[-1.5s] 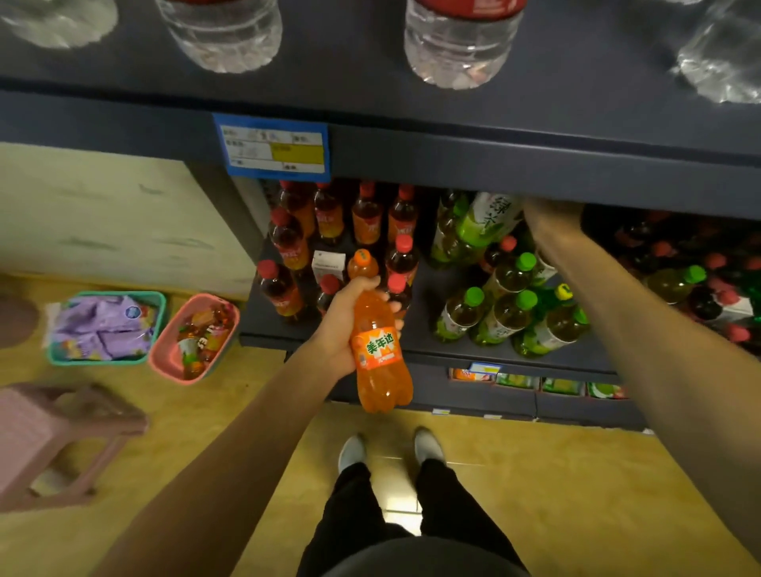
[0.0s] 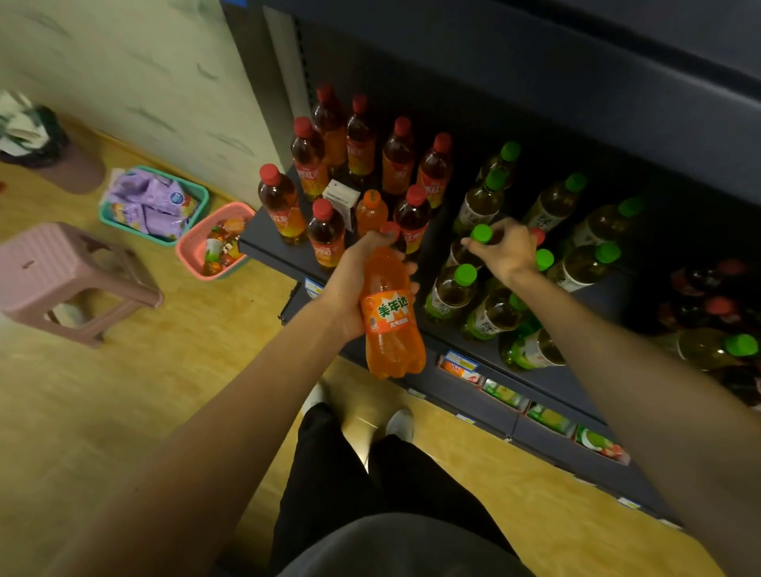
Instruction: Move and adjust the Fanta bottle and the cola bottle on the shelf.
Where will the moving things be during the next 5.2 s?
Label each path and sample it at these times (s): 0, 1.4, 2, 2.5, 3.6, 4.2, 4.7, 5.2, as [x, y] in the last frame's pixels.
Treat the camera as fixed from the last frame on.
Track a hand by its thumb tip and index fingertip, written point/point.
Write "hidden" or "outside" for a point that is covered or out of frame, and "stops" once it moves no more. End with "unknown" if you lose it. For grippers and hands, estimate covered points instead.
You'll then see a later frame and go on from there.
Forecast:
orange soda bottle: [390, 312] [426, 317] [432, 330] [408, 372] outside [742, 473] [730, 412] [717, 382]
cola bottle: [535, 239] [573, 209] [568, 324] [505, 433] outside outside outside outside
green tea bottle: [702, 349] [702, 349] [702, 349] [702, 349] [702, 349] [702, 349] [702, 349] [717, 337]
left hand: [395, 241]/[406, 261] [435, 238]/[447, 260] [483, 254]/[476, 280] [481, 315]/[466, 345] outside outside outside outside/[743, 348]
right hand: [464, 238]/[484, 236] [621, 179]/[644, 179] [664, 251]/[596, 251] [578, 352]/[531, 357] outside outside outside outside

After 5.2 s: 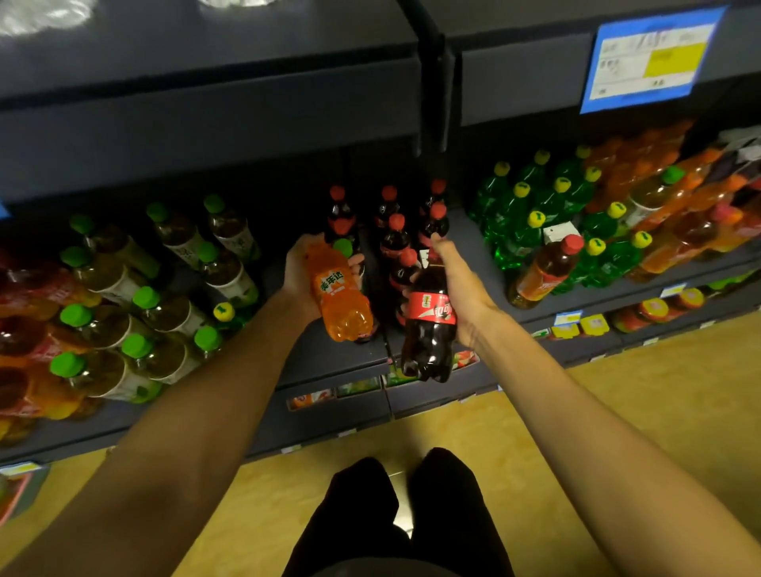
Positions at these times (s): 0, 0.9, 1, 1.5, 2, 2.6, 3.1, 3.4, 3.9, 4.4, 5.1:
orange soda bottle: [338, 292] [291, 336] [287, 346] [291, 371] [299, 388] [315, 410] [194, 507] outside outside outside outside
cola bottle: [430, 318] [385, 232] [370, 225] [349, 258] [355, 277] stops
green tea bottle: [344, 252] [277, 285] [275, 292] [283, 308] [293, 320] [314, 327] [289, 375] [216, 403] [122, 379] [135, 273] [128, 242]
left hand: [325, 236]/[340, 253] [247, 274]/[282, 277] [242, 282]/[279, 284] [246, 306]/[277, 305] [254, 320]/[286, 313] [267, 324]/[308, 318] [138, 406]/[202, 366] outside outside outside unknown
right hand: [424, 231]/[425, 266] [370, 189]/[383, 192] [349, 188]/[367, 192] [336, 248]/[348, 237] [343, 270]/[355, 260] [336, 370]/[302, 307] [262, 404]/[253, 351] [136, 384]/[148, 376] outside/[53, 350] [46, 194]/[67, 226] unknown

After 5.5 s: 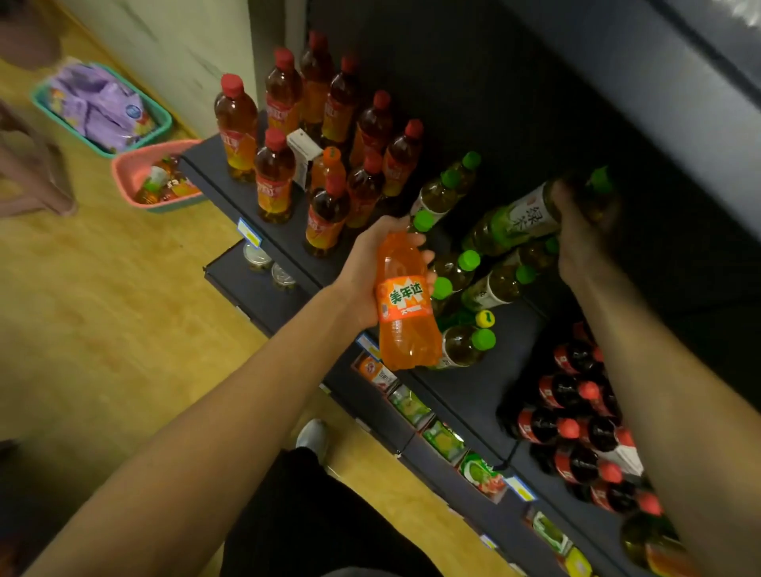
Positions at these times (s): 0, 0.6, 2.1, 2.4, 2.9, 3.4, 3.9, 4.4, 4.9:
orange soda bottle: [405, 301] [380, 305] [351, 308] [265, 273] [311, 290] [443, 546] outside outside outside
green tea bottle: [527, 217] [483, 239] [476, 242] [476, 242] [476, 242] [476, 242] hidden hidden hidden
left hand: [413, 227]/[428, 248] [379, 232]/[395, 251] [395, 230]/[393, 257] [310, 174]/[337, 224] [301, 190]/[327, 224] [455, 388]/[460, 421] outside outside outside
right hand: [553, 190]/[589, 190] [476, 237]/[506, 215] [349, 239]/[372, 258] [287, 221]/[292, 220] [341, 249]/[339, 255] [525, 537]/[465, 491] outside outside outside

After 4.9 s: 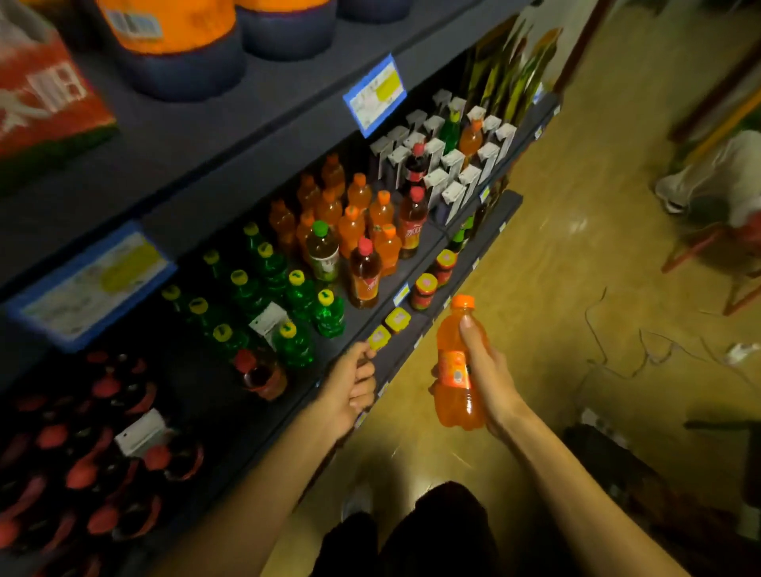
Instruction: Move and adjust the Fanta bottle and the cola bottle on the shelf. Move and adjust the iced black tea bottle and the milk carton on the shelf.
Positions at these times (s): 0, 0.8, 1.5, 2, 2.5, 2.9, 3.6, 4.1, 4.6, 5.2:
orange soda bottle: [460, 365] [479, 221] [468, 226] [438, 278] [403, 282] [368, 281] [360, 279] stops
iced black tea bottle: [364, 274] [366, 261] [390, 273] [387, 363] [385, 382] [401, 381] [418, 386] [436, 356] [438, 351] [432, 363]
left hand: [367, 346]/[368, 360] [386, 257]/[346, 247] [365, 255]/[349, 254] [358, 316]/[362, 322] [342, 346]/[348, 346] [360, 349]/[366, 353] [380, 350]/[379, 359] [397, 319]/[408, 318] [404, 309]/[407, 316] [397, 326]/[405, 330]
right hand: [460, 323]/[448, 335] [468, 183]/[454, 212] [469, 187]/[445, 230] [425, 255]/[410, 264] [389, 289]/[388, 267] [371, 296]/[370, 288] [366, 301]/[360, 270] [409, 274]/[406, 260] [432, 236]/[435, 217] [408, 228]/[418, 204]

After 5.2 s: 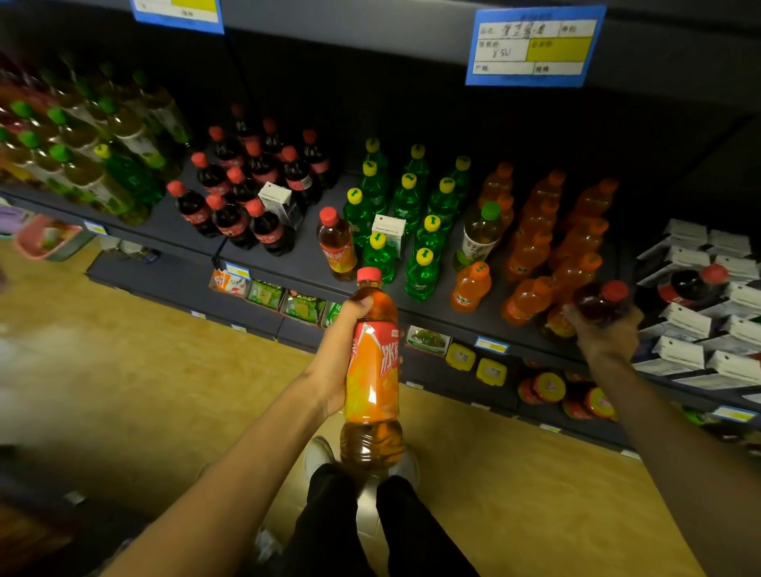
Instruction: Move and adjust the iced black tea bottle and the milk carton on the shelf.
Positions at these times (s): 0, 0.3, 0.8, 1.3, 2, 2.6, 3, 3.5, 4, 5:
iced black tea bottle: [372, 371] [367, 379] [392, 381] [346, 390] [87, 427] outside outside outside outside outside
iced black tea bottle: [586, 308] [582, 311] [600, 351] [472, 357] [181, 361] outside outside outside outside outside
left hand: [375, 305]/[399, 331] [369, 311]/[389, 330] [398, 314]/[420, 336] [339, 319]/[374, 337] [39, 365]/[113, 366] outside outside outside outside outside
right hand: [565, 307]/[614, 306] [571, 306]/[613, 304] [590, 338]/[625, 331] [495, 284]/[459, 294] [138, 290]/[164, 332] outside outside outside outside outside

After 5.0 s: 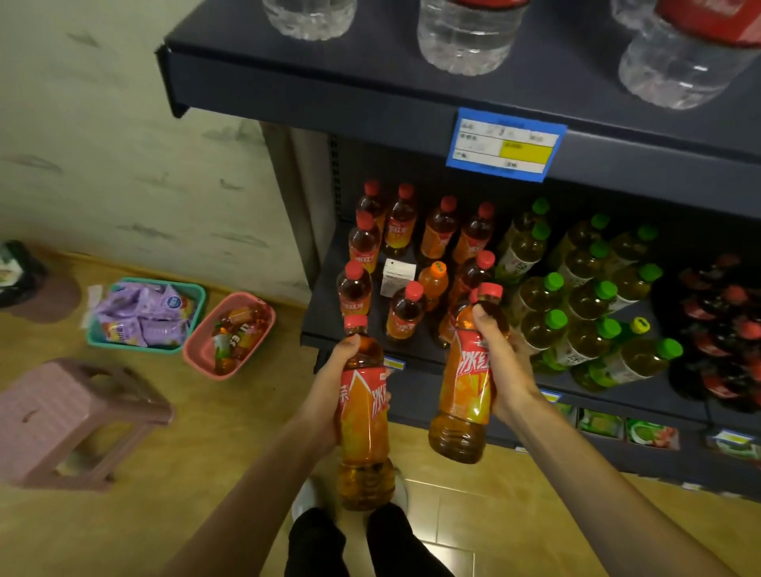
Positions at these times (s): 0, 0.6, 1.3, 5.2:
iced black tea bottle: [364, 414] [331, 392] [324, 390] [334, 381]
iced black tea bottle: [468, 376] [390, 359] [383, 362] [403, 243]
white and blue milk carton: [397, 277] [397, 277] [397, 277] [408, 180]
left hand: [366, 344]/[378, 366] [328, 315]/[362, 334] [313, 307]/[359, 325] [312, 315]/[352, 327]
right hand: [471, 313]/[475, 315] [389, 294]/[395, 295] [388, 274]/[373, 293] [434, 142]/[415, 160]

